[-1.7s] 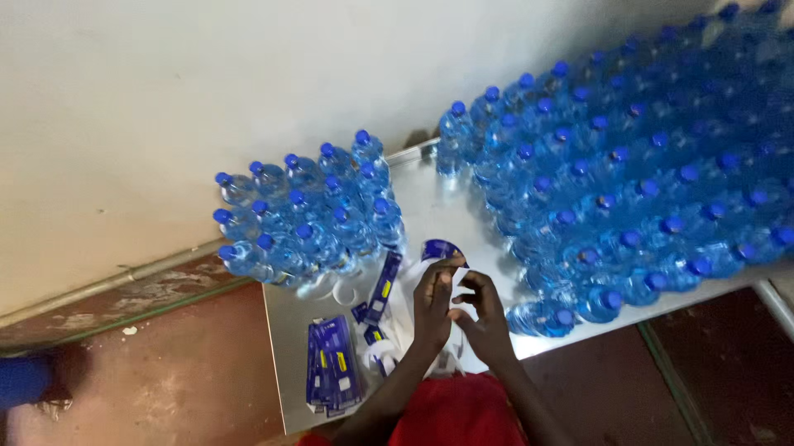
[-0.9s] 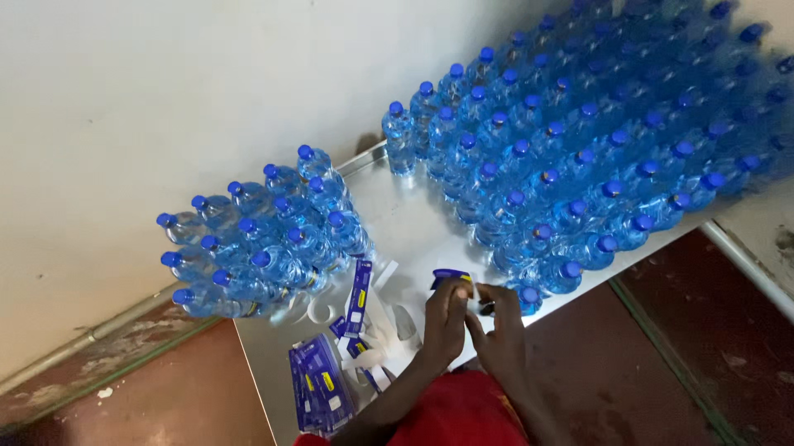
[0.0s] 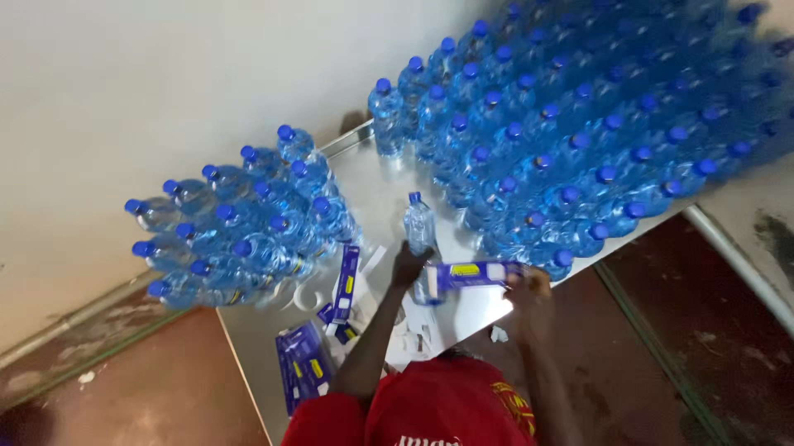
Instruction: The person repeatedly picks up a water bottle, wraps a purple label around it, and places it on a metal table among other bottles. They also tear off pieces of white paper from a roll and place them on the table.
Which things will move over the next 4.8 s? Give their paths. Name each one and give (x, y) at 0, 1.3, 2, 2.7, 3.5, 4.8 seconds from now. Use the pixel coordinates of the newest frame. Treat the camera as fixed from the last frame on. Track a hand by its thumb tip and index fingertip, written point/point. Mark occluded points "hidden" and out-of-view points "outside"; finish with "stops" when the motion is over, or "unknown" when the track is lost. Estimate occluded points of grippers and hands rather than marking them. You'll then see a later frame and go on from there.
clear water bottle with blue cap: (422, 245) (404, 236) (401, 241) (402, 246) (419, 235) (339, 145)
purple bottle label: (474, 273) (410, 266) (403, 271) (403, 271) (422, 285) (346, 164)
left hand: (442, 241)/(448, 236) (368, 266)/(364, 265) (385, 268)/(391, 269) (389, 257)/(392, 263) (403, 248)/(417, 260) (393, 347)/(364, 310)
right hand: (527, 279)/(528, 263) (436, 247)/(438, 249) (418, 252)/(416, 259) (372, 220)/(396, 222) (439, 219)/(391, 204) (361, 230)/(386, 200)

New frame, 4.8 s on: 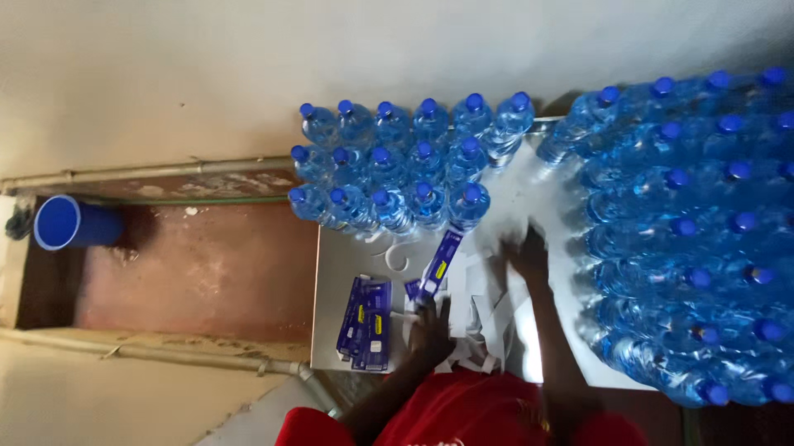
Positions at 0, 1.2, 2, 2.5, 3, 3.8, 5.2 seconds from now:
purple bottle label: (439, 263) (474, 268) (551, 342) (566, 361) (577, 350) (581, 334) (606, 342)
pile of white paper scraps: (478, 325) (537, 403) outside stops
left hand: (458, 348)/(447, 299) (480, 285)/(474, 278) (554, 329)/(553, 333) (609, 362)/(606, 367) (608, 353)/(604, 351) (594, 355)/(571, 359) (617, 374)/(604, 374)
right hand: (492, 230)/(530, 210) (540, 399)/(584, 386) (587, 353)/(584, 342) (614, 350)/(605, 347) (614, 351)/(600, 347) (619, 363)/(604, 358) (637, 371)/(614, 370)

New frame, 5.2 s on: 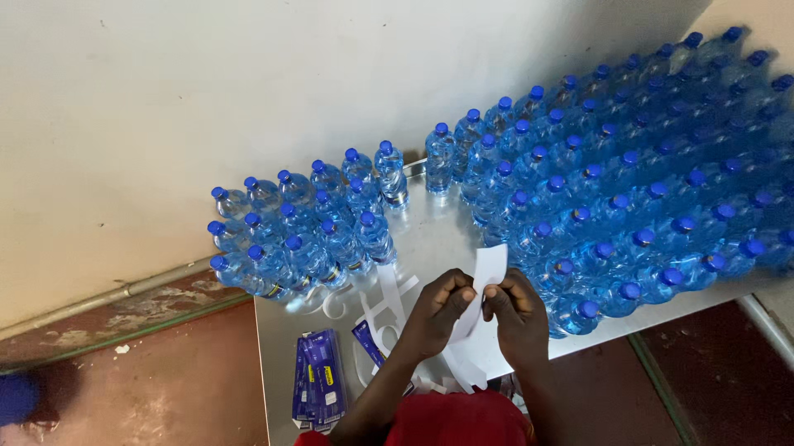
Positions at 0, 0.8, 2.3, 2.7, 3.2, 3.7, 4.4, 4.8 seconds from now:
purple bottle label: (479, 290) (478, 281) (464, 307) (462, 304) (467, 320) (456, 308) (419, 263) (473, 291)
left hand: (472, 296)/(473, 306) (474, 295)/(478, 297) (462, 308)/(462, 312) (469, 303)/(462, 306) (463, 320)/(458, 323) (457, 292)/(447, 304) (414, 268)/(419, 271) (467, 306)/(458, 286)
right hand: (491, 292)/(483, 303) (491, 289)/(482, 297) (480, 304)/(477, 308) (468, 302)/(466, 299) (476, 309)/(482, 317) (470, 313)/(472, 317) (457, 328)/(457, 333) (478, 307)/(482, 283)

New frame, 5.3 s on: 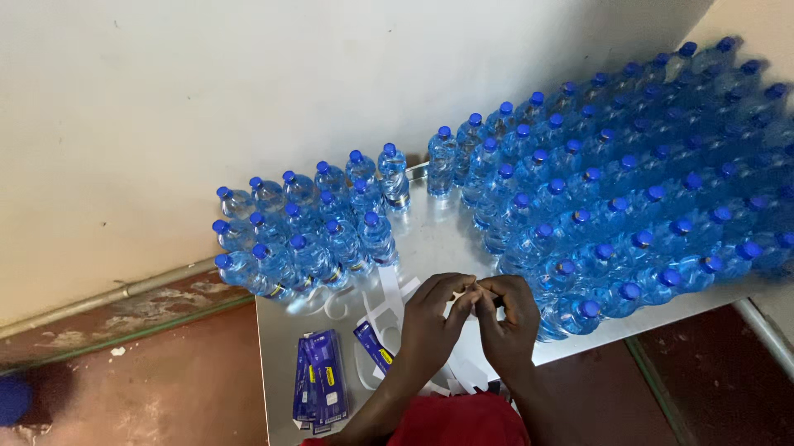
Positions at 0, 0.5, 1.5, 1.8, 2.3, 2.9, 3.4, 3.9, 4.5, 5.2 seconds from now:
clear water bottle with blue cap: (504, 228) (504, 228) (504, 228) (504, 228) (504, 228) (504, 228) (504, 228) (504, 228) (506, 228) (441, 271)
purple bottle label: (469, 295) (472, 306) (474, 292) (492, 296) (611, 279) (482, 267) (461, 294) (432, 263) (525, 291) (474, 281)
white backing paper strip: hidden hidden hidden (442, 302) (423, 289) (392, 299) stops
left hand: (472, 299)/(475, 284) (465, 293)/(468, 299) (486, 328)/(488, 312) (414, 301)/(433, 313) (393, 300)/(392, 297) (479, 300)/(471, 285) (469, 292)/(455, 283) (431, 271)/(440, 262) (513, 248)/(495, 225) (460, 270)/(438, 275)
right hand: (481, 296)/(476, 294) (477, 306)/(471, 308) (496, 300)/(490, 300) (523, 298)/(518, 292) (684, 299)/(684, 299) (468, 307)/(468, 285) (485, 308)/(483, 282) (491, 333)/(488, 295) (561, 311)/(569, 310) (490, 283)/(496, 286)

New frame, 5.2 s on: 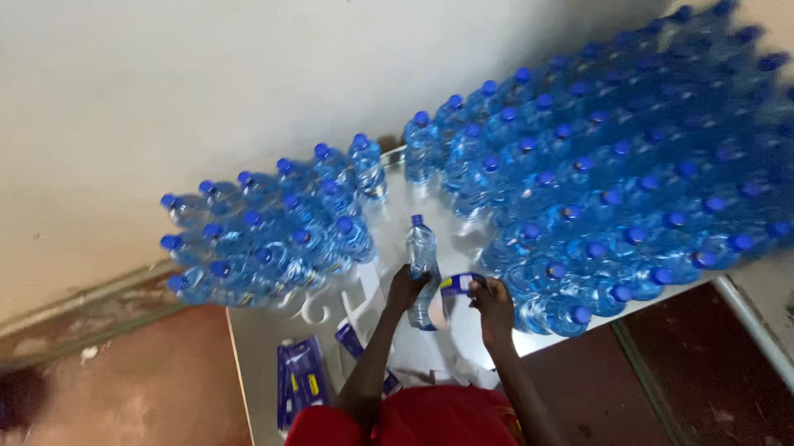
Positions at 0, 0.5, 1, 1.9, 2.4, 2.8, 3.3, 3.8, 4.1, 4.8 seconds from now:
clear water bottle with blue cap: (423, 273) (432, 277) (432, 277) (433, 278) (428, 285) (433, 289) (426, 283) (383, 196) (369, 196) (372, 203)
purple bottle label: (458, 285) (421, 295) (433, 304) (428, 304) (426, 308) (431, 317) (428, 322) (410, 287) (400, 267) (376, 220)
left hand: (443, 271)/(420, 273) (403, 287)/(402, 285) (415, 291)/(411, 299) (411, 291)/(417, 300) (412, 297)/(419, 302) (405, 297)/(408, 300) (411, 287)/(426, 290) (328, 326)/(331, 323) (352, 334)/(334, 338) (339, 344)/(311, 317)
right hand: (475, 287)/(481, 289) (450, 289)/(452, 292) (463, 299)/(467, 304) (449, 300)/(446, 305) (443, 283)/(414, 300) (411, 262)/(421, 269) (422, 263)/(406, 265) (363, 206)/(392, 176) (353, 208)/(383, 175) (351, 348)/(348, 316)

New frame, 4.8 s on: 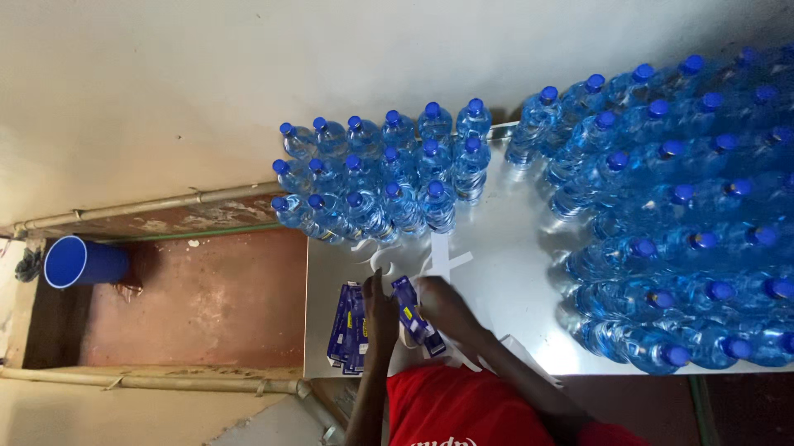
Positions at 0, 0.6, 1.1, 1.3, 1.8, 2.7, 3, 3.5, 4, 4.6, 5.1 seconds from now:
purple bottle label: (412, 310) (453, 300) (461, 344) (464, 329) (475, 335) (483, 328) (490, 328) (498, 326) (495, 327) (488, 270) (519, 339)
left hand: (401, 299)/(382, 267) (446, 286)/(447, 282) (472, 294)/(472, 293) (464, 288)/(468, 288) (480, 303)/(480, 297) (476, 294)/(479, 297) (482, 298)/(485, 300) (492, 305)/(492, 311) (496, 314)/(495, 322) (433, 268)/(427, 260) (514, 320)/(518, 317)
right hand: (411, 306)/(416, 276) (471, 289)/(461, 290) (488, 306)/(484, 303) (490, 308)/(484, 310) (494, 315)/(491, 327) (503, 325)/(500, 327) (502, 332)/(496, 332) (516, 316)/(509, 318) (512, 315)/(505, 316) (535, 328)/(538, 297) (548, 350)/(547, 355)

